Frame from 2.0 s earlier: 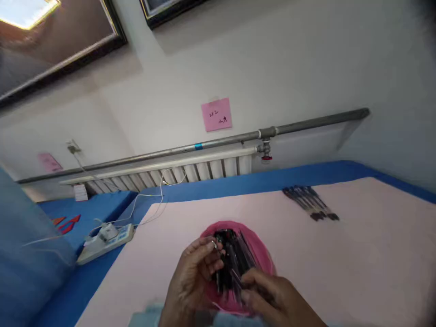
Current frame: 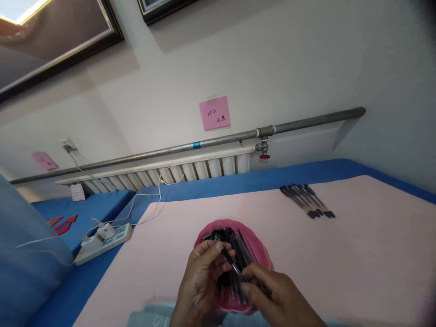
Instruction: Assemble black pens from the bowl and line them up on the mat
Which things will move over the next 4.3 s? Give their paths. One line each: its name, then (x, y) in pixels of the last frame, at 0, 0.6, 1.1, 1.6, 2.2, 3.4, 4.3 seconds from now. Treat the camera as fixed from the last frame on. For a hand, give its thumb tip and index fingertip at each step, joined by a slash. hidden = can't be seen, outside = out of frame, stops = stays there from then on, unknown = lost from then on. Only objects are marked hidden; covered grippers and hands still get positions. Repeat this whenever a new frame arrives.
black pen with clear barrel: (236, 269) (238, 273) (243, 274) (255, 280) (174, 240) (183, 242) (184, 242)
left hand: (223, 241)/(222, 244) (223, 242)/(221, 244) (222, 240)/(221, 243) (243, 254)/(247, 256) (174, 227)/(177, 225) (181, 228)/(186, 228) (183, 229)/(187, 229)
right hand: (242, 284)/(247, 293) (241, 281)/(245, 291) (246, 274)/(251, 284) (247, 265)/(245, 273) (225, 226)/(228, 230) (233, 271)/(235, 284) (235, 292)/(239, 298)

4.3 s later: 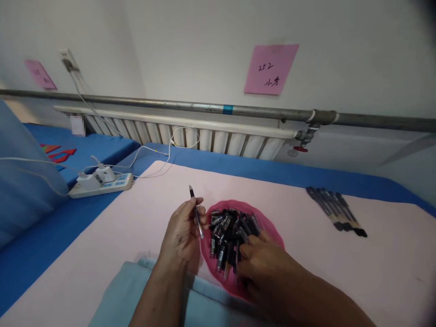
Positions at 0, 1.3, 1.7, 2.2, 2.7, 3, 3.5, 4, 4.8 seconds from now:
black pen with clear barrel: (196, 213) (201, 205) (200, 202) (209, 204) (209, 205) (211, 205) (211, 206) stops
left hand: (197, 198)/(202, 200) (206, 203)/(204, 195) (210, 202)/(204, 200) (220, 205)/(212, 201) (220, 205)/(213, 202) (223, 205)/(215, 202) (223, 205)/(217, 205) (225, 205)/(220, 206) (227, 206)/(224, 210)

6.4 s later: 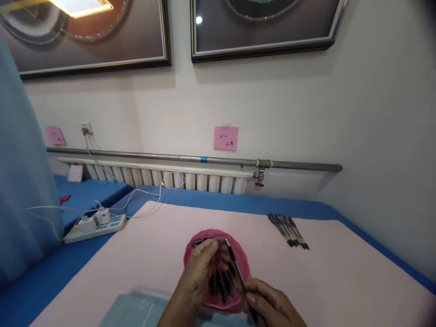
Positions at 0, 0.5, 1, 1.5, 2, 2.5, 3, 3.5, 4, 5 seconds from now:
black pen with clear barrel: (240, 277) (235, 287) (236, 289) (237, 284) (237, 280) (235, 278) (236, 277) (236, 279) (237, 282) (247, 276)
left hand: (220, 240)/(226, 242) (226, 248)/(230, 249) (226, 248)/(228, 249) (226, 246)/(227, 248) (224, 245)/(225, 244) (221, 242)/(222, 243) (221, 242)/(222, 243) (223, 243)/(223, 245) (224, 244)/(226, 245) (193, 238)/(192, 242)

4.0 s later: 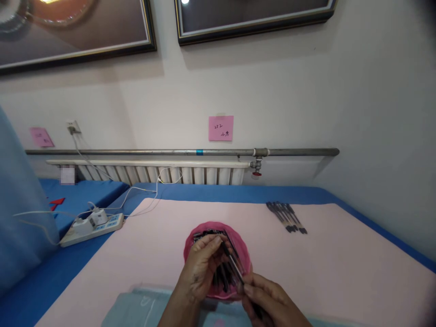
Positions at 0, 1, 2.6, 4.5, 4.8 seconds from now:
black pen with clear barrel: (238, 272) (247, 266) hidden (302, 221) (303, 221)
black and clear pen cap: hidden hidden (205, 236) (293, 208) (295, 208)
left hand: (223, 237)/(225, 237) (192, 232)/(191, 236) (208, 235)/(205, 230) unknown
right hand: (241, 281)/(246, 296) (250, 278)/(247, 285) unknown

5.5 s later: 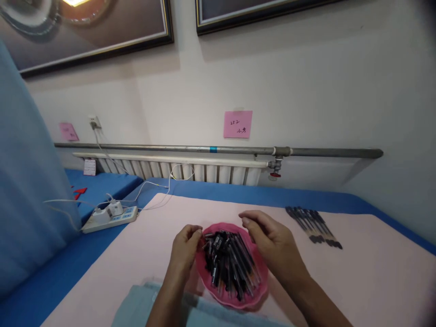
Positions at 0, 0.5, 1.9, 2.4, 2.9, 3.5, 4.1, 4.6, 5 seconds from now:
clear empty pen barrel: hidden hidden hidden (228, 242) (210, 243) (211, 245) (211, 246) (212, 247) (215, 253)
black ink refill: hidden hidden hidden hidden hidden hidden hidden (240, 253) (232, 239)
left hand: (202, 229)/(205, 231) (205, 238)/(208, 238) (223, 247)/(230, 249) (228, 241)/(232, 247) (214, 228)/(214, 237) (217, 230)/(217, 238) (216, 230)/(217, 237) (216, 237)/(218, 241) (220, 235)/(224, 236)
right hand: (248, 219)/(240, 220) (262, 216)/(256, 218) (247, 254)/(248, 260) (237, 253)/(235, 259) (240, 259)/(239, 262) (238, 261)/(235, 266) (246, 254)/(238, 253) (243, 250)/(241, 256) (233, 243)/(232, 247)

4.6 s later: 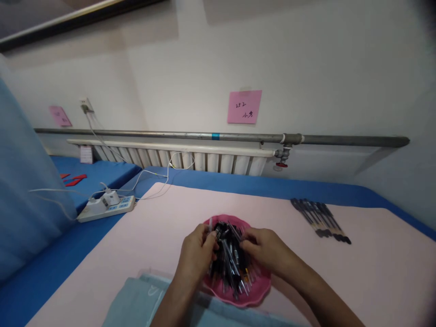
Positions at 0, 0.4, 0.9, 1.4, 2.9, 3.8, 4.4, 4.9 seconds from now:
clear empty pen barrel: (211, 241) (215, 248) (245, 265) outside hidden outside outside outside
black ink refill: (242, 247) (234, 234) (249, 240) outside hidden hidden hidden hidden
left hand: (216, 231)/(218, 235) (220, 229)/(224, 230) (250, 244)/(255, 250) outside unknown
right hand: (245, 244)/(243, 250) (235, 238)/(233, 242) (260, 233)/(252, 234) outside unknown

